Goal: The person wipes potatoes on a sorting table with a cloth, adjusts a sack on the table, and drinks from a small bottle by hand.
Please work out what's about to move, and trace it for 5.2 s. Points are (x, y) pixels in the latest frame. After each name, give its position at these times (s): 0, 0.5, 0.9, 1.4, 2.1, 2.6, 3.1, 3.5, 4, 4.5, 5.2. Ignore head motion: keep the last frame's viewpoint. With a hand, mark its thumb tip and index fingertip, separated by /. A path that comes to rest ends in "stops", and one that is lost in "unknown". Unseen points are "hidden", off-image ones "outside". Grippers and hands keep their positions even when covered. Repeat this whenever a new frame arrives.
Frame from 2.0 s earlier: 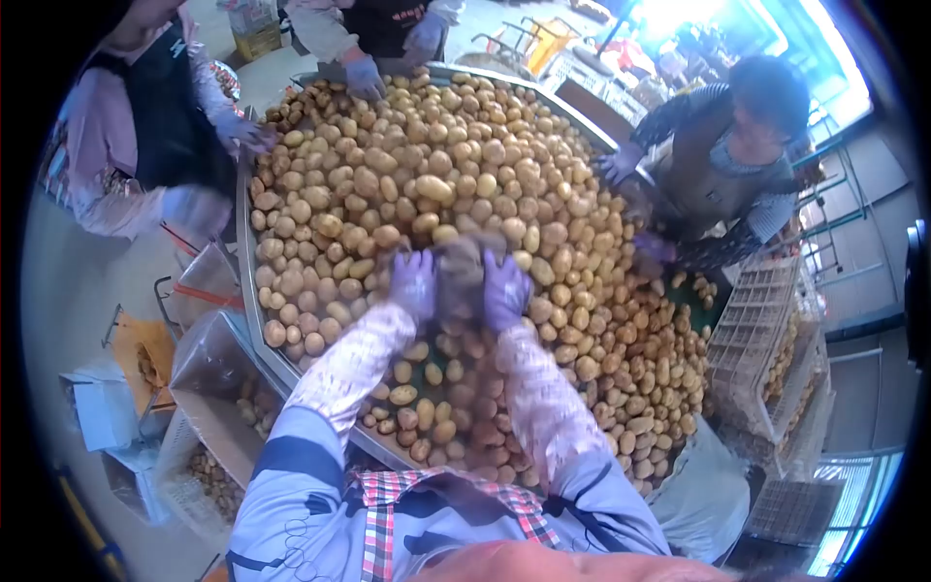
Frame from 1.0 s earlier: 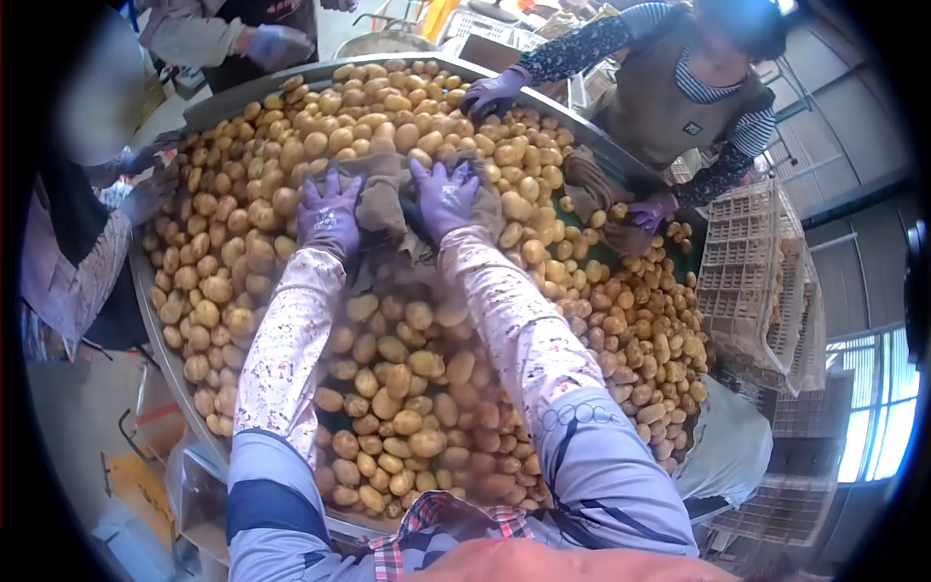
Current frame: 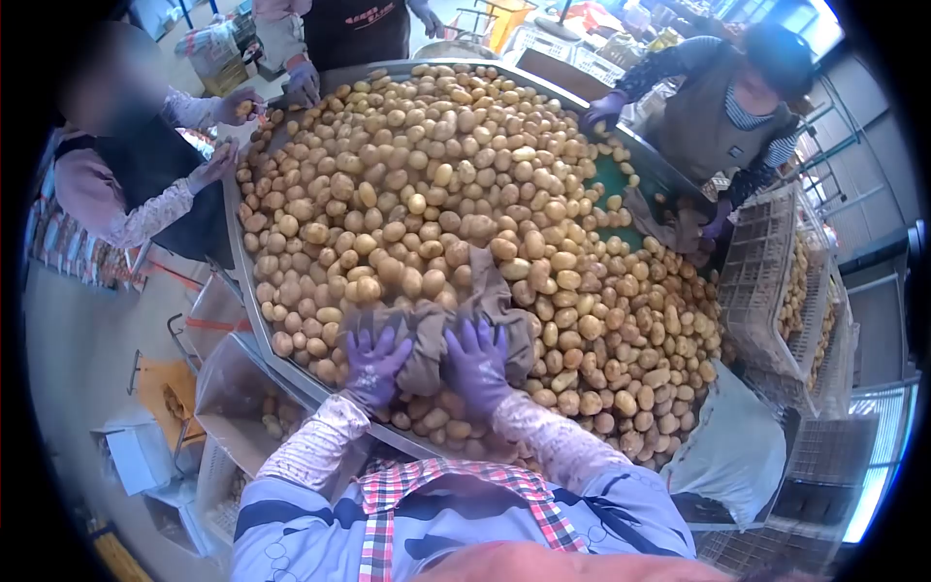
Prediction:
brown wiping cloth: (436, 335) (406, 206) (399, 200) (437, 334) (398, 217) (422, 292) (498, 297) (517, 194) (485, 307) (474, 365) (423, 224)
left hand: (399, 364)/(407, 336) (371, 207)/(368, 182) (366, 204)/(369, 183) (404, 365)/(413, 338) (363, 221)/(358, 186) (395, 299)/(394, 271) (460, 320)/(461, 290) (500, 197)/(495, 167) (445, 322)/(456, 296) (435, 388)/(441, 369) (398, 229)/(399, 204)
right hand: (449, 357)/(449, 326) (396, 202)/(396, 173) (392, 196)/(392, 166) (459, 345)/(454, 319) (388, 212)/(394, 187) (441, 301)/(433, 277) (531, 285)/(533, 261) (544, 180)/(545, 165) (506, 284)/(504, 276) (494, 365)/(481, 340) (439, 195)/(437, 175)

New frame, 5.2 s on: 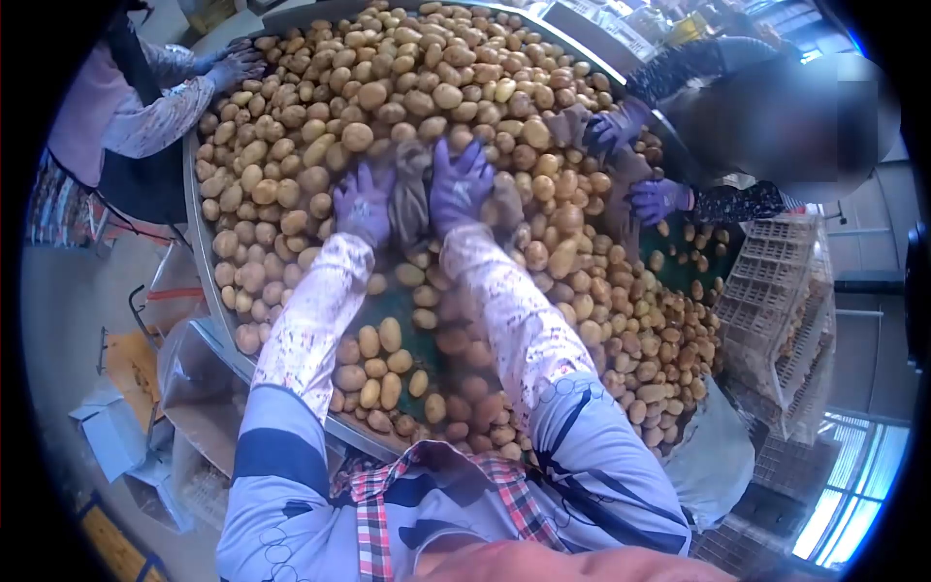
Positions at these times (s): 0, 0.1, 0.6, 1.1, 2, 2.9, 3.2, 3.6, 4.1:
brown wiping cloth: (417, 196) (419, 234) (508, 405) (558, 218) (435, 380) (433, 185) (442, 220) (461, 341) (426, 369)
left hand: (386, 200)/(389, 169) (385, 242)/(396, 211) (447, 422)/(466, 401) (522, 208)/(542, 183) (380, 392)/(387, 366) (359, 168)/(363, 141) (397, 214)/(391, 189) (405, 358)/(396, 346) (364, 367)/(348, 340)
right hand: (441, 164)/(442, 138) (446, 211)/(442, 188) (564, 397)/(584, 368) (585, 180)/(588, 169) (471, 379)/(462, 357) (500, 139)/(504, 118) (500, 209)/(498, 195) (553, 333)/(556, 317) (459, 383)/(443, 361)

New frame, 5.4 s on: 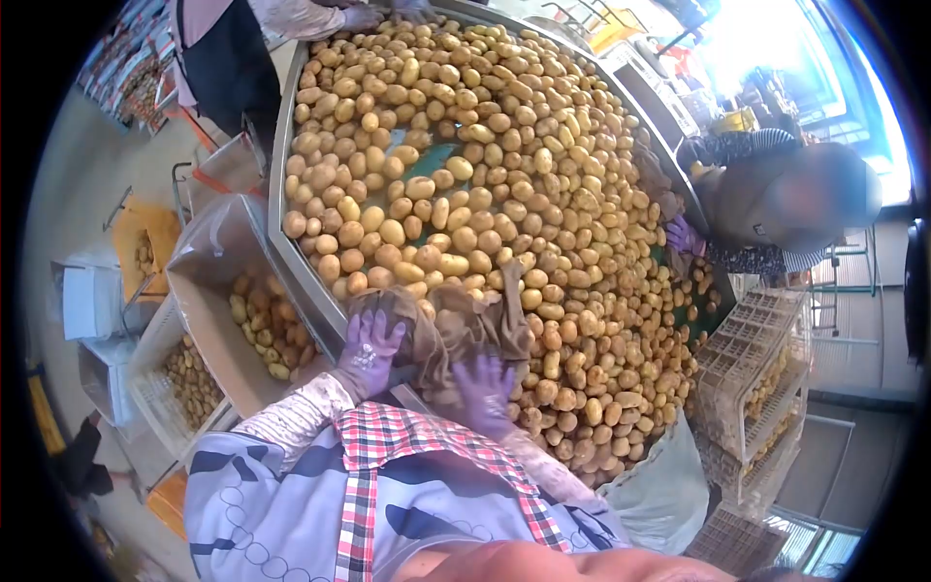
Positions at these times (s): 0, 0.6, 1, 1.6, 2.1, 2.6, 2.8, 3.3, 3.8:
brown wiping cloth: (444, 335) (434, 205) (449, 295) (514, 128) (511, 128) (471, 237) (464, 266) (485, 119) (487, 195)
left hand: (393, 354)/(401, 321) (387, 171)/(390, 139) (398, 282)/(420, 259) (508, 122)/(505, 80) (487, 134)/(494, 109) (437, 277)/(439, 226) (403, 295)/(417, 262) (455, 133)/(454, 90) (443, 209)/(453, 192)
right hand: (465, 383)/(473, 358) (411, 198)/(427, 182) (460, 311)/(463, 302) (544, 119)/(550, 98) (534, 137)/(533, 128) (482, 274)/(490, 255) (483, 324)/(485, 300) (492, 134)/(521, 111) (526, 217)/(534, 197)

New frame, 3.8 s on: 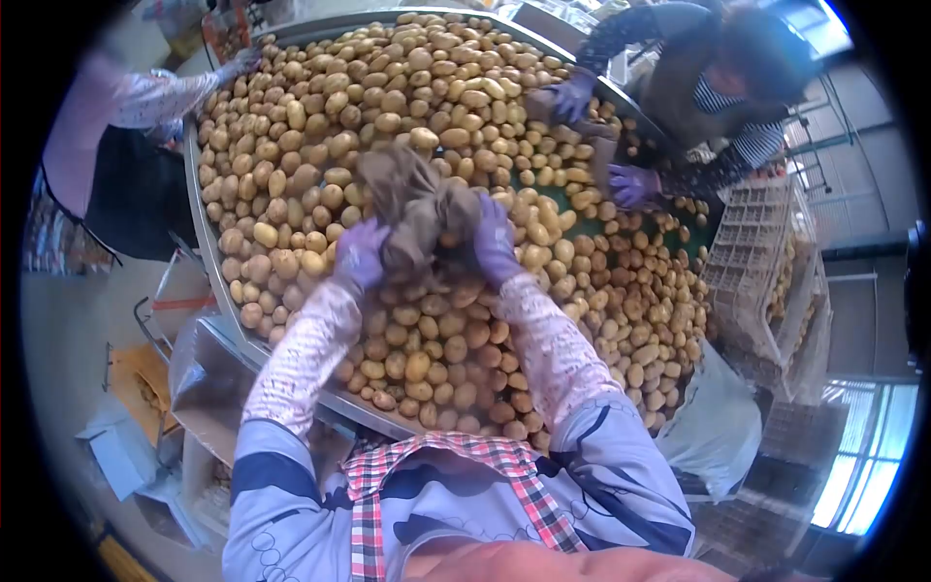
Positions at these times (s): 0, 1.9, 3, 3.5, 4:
brown wiping cloth: (422, 215) (651, 401) (558, 221) (561, 362) (552, 340)
left hand: (384, 248)/(387, 226) (550, 406)/(559, 376) (507, 270)/(503, 221) (447, 375)/(444, 354) (484, 339)/(495, 308)
right hand: (472, 220)/(471, 196) (727, 410)/(732, 391) (556, 195)/(562, 178) (614, 367)/(609, 352) (559, 380)/(576, 358)

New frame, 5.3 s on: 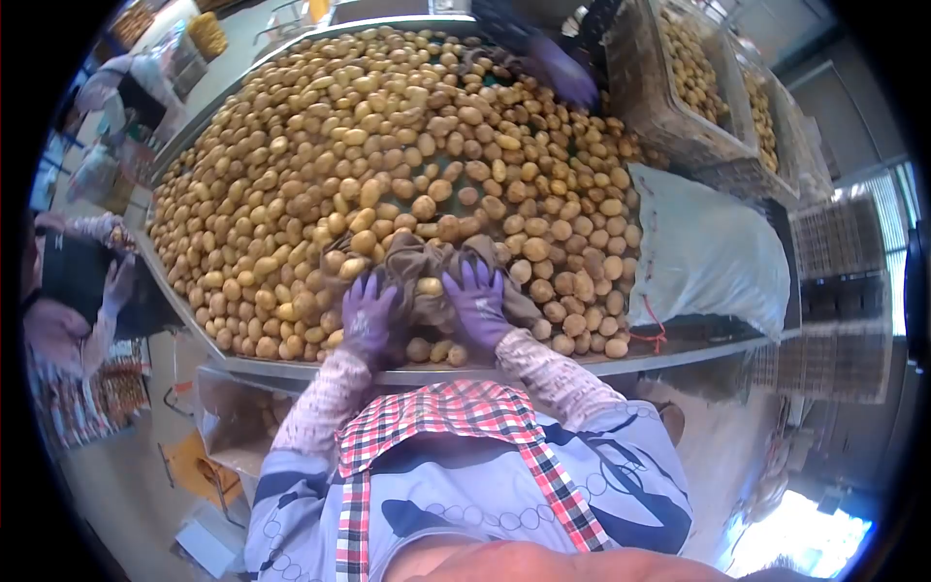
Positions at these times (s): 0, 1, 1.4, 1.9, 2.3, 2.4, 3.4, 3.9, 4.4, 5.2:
brown wiping cloth: (429, 284) (359, 272) (373, 282) (348, 279) (315, 286) (317, 289) (345, 282) (304, 210) (299, 225) (361, 295)
small yellow potato: hidden (310, 216) (369, 236) (303, 324) (309, 415) (303, 430) hidden hidden hidden hidden
left hand: (394, 314)/(390, 287) (324, 212)/(315, 198) (381, 231)/(373, 225) (315, 321)/(303, 293) (295, 406)/(297, 385) (285, 423)/(289, 406) (332, 295)/(326, 289) (287, 220)/(269, 201) (286, 242)/(274, 233) (356, 318)/(332, 291)
right hand: (459, 296)/(450, 276) (381, 288)/(369, 261) (430, 306)/(422, 280) (388, 321)/(378, 304) (372, 317)/(365, 300) (381, 322)/(374, 307) (398, 289)/(392, 263) (331, 209)/(324, 187) (331, 214)/(319, 208) (388, 290)/(367, 270)

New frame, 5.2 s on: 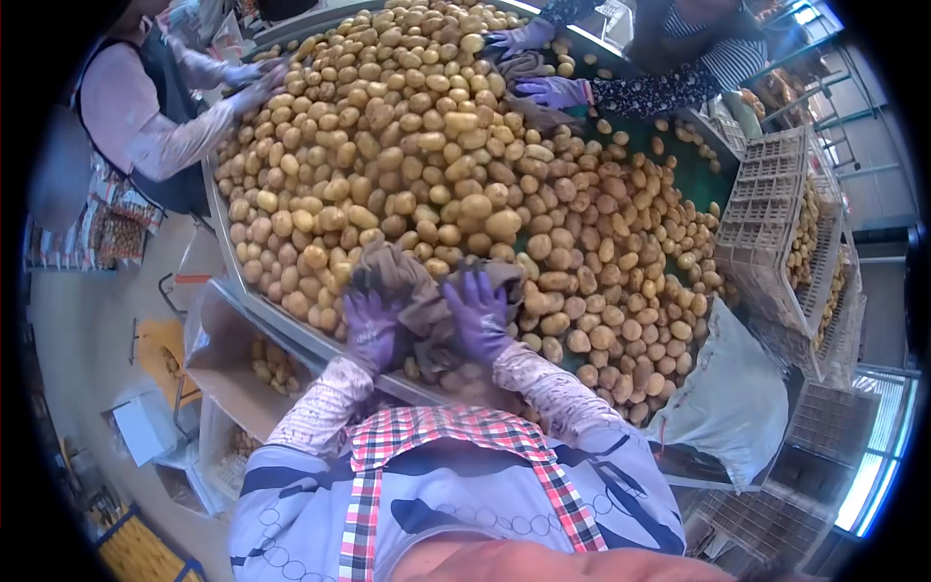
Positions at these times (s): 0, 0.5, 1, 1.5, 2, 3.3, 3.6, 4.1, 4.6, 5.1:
brown wiping cloth: (426, 306) (391, 162) (505, 309) (586, 288) (447, 236) (431, 235) (431, 245) (421, 173) (423, 108) (435, 233)
left hand: (411, 326)/(398, 287) (353, 179)/(341, 148) (459, 298)/(458, 289) (558, 306)/(562, 299) (356, 260)/(348, 272) (388, 238)/(384, 227) (373, 261)/(356, 262) (396, 182)/(378, 144) (412, 115)/(398, 89) (401, 249)/(390, 221)
right hand: (455, 313)/(444, 284) (398, 141)/(396, 119) (563, 310)/(565, 292) (652, 289)/(664, 269) (469, 198)/(480, 174) (461, 226)/(464, 210) (462, 271)/(460, 265) (459, 145)/(461, 117) (443, 97)/(454, 74) (494, 226)/(502, 207)

